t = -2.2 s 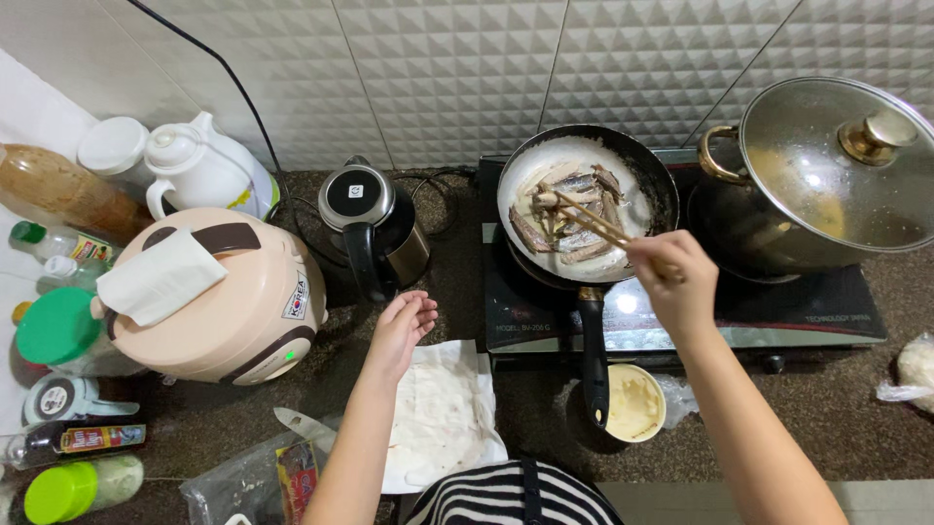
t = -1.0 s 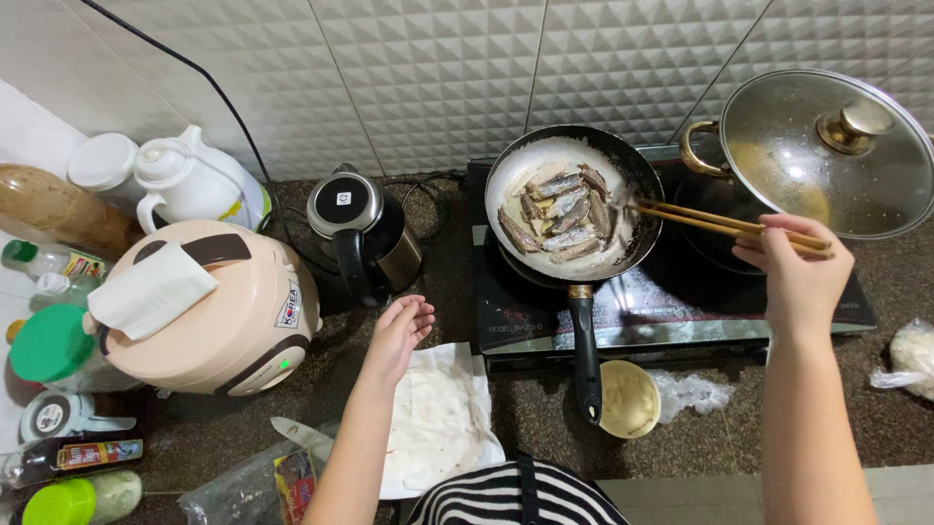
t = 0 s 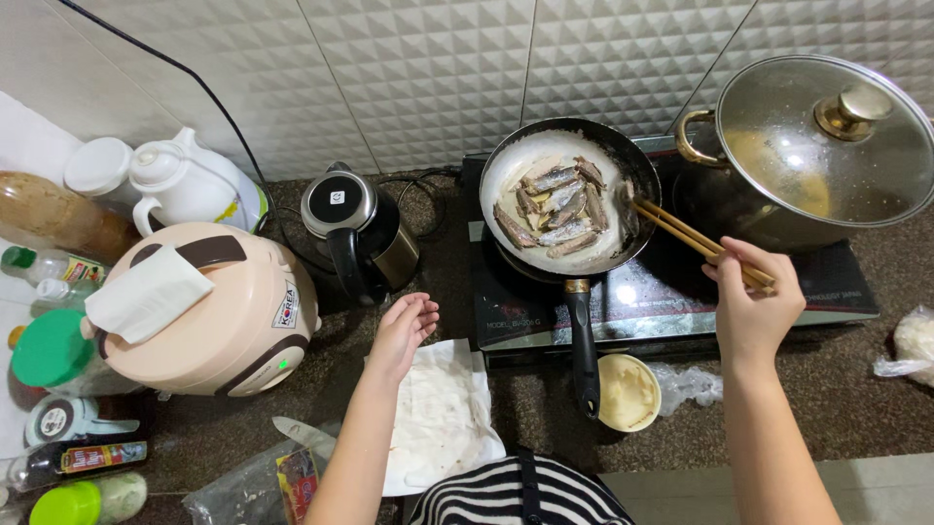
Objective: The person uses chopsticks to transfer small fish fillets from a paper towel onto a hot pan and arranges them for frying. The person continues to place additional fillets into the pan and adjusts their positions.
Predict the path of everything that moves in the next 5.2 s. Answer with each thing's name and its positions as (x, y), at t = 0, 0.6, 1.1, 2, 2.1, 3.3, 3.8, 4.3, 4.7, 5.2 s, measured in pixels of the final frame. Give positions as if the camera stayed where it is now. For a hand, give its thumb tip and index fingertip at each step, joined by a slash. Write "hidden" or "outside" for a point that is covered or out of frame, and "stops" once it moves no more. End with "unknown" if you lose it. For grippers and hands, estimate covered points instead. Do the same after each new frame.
wooden chopsticks: (700, 244) (690, 253) (695, 260) (584, 261) (580, 256) (572, 264) (649, 258) (650, 254) (654, 263) (668, 251)
small silvery fish fillet: (626, 209) (611, 222) stops
small brownish fish fillet: (512, 227) (512, 227) (512, 227) (507, 227) (507, 224) (512, 208) stops
right hand: (727, 251)/(724, 241) (721, 260)/(713, 254) (728, 267)/(722, 262) (612, 271)/(606, 253) (606, 269)/(601, 252) (593, 283)/(589, 268) (685, 259)/(682, 253) (685, 259)/(682, 253) (684, 271)/(678, 267) (698, 263)/(697, 261)

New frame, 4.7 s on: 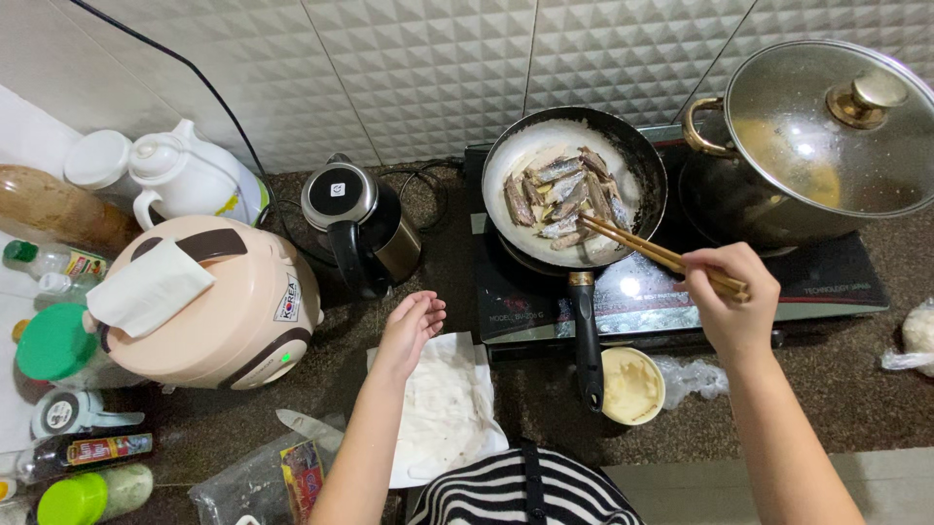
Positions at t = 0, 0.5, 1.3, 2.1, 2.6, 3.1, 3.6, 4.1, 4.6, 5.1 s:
wooden chopsticks: (661, 255) (676, 243) (683, 257) (686, 247) (681, 246) (697, 244) (698, 245) (615, 261) (491, 297) (491, 297)
left hand: (425, 298)/(435, 295) (424, 299)/(432, 295) (424, 298)/(433, 296) (423, 299)/(433, 296) (424, 299)/(434, 296) (425, 299)/(435, 296) (425, 299)/(435, 296) (418, 310)/(427, 306) (392, 363)/(400, 357) (393, 380)/(402, 372)
right hand: (692, 263)/(686, 260) (707, 256)/(706, 254) (719, 257)/(718, 253) (719, 247)/(713, 250) (712, 252)/(706, 252) (732, 253)/(726, 249) (736, 254)/(729, 249) (644, 316)/(645, 307) (509, 354)/(481, 346) (554, 396)/(563, 374)

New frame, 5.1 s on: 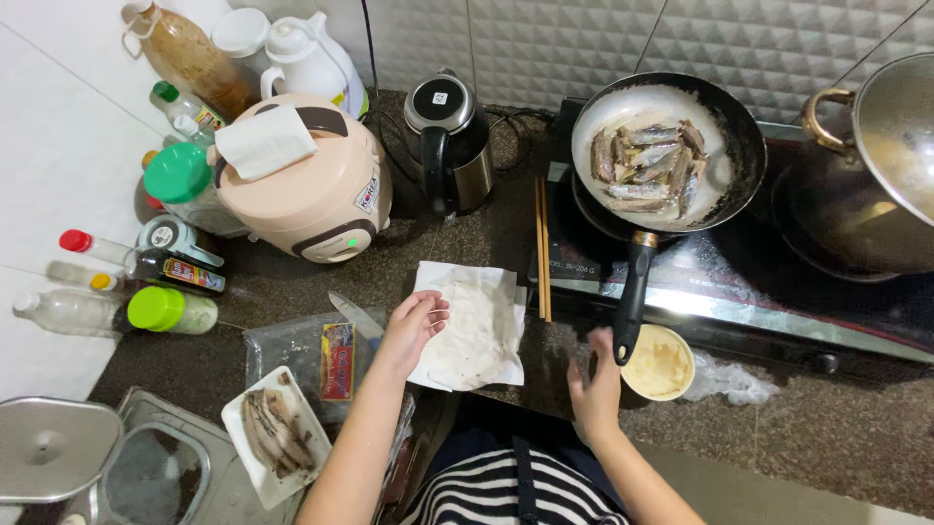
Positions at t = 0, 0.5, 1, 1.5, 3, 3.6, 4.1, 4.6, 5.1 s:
clear plastic wrap: (730, 381) (730, 381) (730, 381) (730, 381) (730, 381) (724, 376) (817, 459) (731, 446) (636, 397)
left hand: (429, 299)/(439, 295) (459, 297)/(468, 296) (447, 293)/(455, 289) (463, 289)/(471, 288) (618, 381)/(625, 364) (612, 403)/(616, 393) (798, 472)/(806, 418) (707, 411)/(708, 410) (589, 374)/(589, 376)
right hand: (574, 356)/(588, 338) (613, 303)/(608, 314) (606, 315)/(606, 334) (601, 311)/(590, 323) (722, 391)/(726, 373) (738, 391)/(747, 390) (830, 459)/(827, 457) (755, 446)/(748, 448) (678, 377)/(683, 390)

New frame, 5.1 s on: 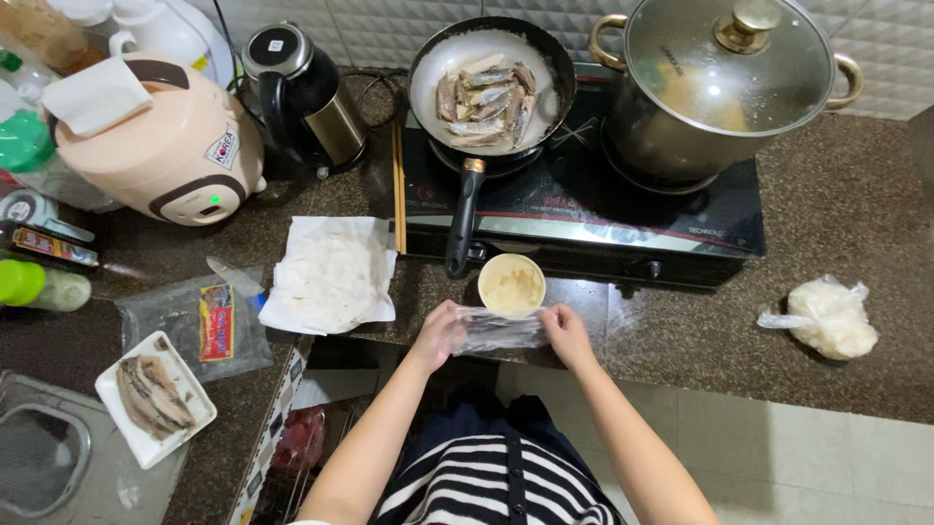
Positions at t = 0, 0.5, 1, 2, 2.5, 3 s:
clear plastic wrap: (501, 330) (512, 303) (517, 302) stops
round tub of yellow butter: (511, 286) (511, 286) (517, 305) stops
left hand: (457, 312)/(458, 315) (487, 287)/(482, 280) (499, 280)/(473, 291) (467, 282)/(467, 277) (461, 266)/(468, 267) (470, 252)/(483, 255)
right hand: (541, 310)/(547, 321) (554, 278)/(541, 271) (558, 266)/(547, 286) (565, 309)/(564, 302) (561, 319)/(551, 311) (561, 329)/(554, 321)

